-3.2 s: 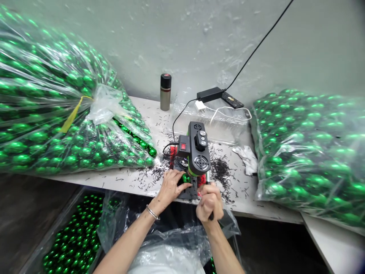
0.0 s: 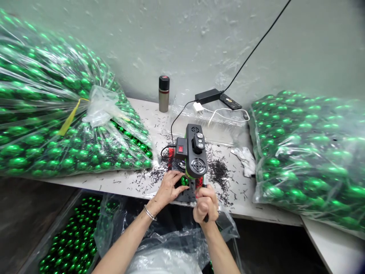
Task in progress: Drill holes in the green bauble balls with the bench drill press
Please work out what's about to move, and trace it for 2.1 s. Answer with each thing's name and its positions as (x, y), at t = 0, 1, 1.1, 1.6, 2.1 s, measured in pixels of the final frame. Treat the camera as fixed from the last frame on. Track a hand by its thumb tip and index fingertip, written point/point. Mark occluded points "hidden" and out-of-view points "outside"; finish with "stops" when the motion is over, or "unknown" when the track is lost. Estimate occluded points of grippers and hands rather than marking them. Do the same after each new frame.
green bauble ball: (184, 180) (174, 199) (172, 205) hidden hidden
green bauble ball: hidden hidden hidden (146, 155) (147, 146)
left hand: (188, 185)/(186, 178) (180, 206)/(174, 193) (179, 212)/(172, 198) (148, 160)/(150, 156) (151, 149)/(150, 144)

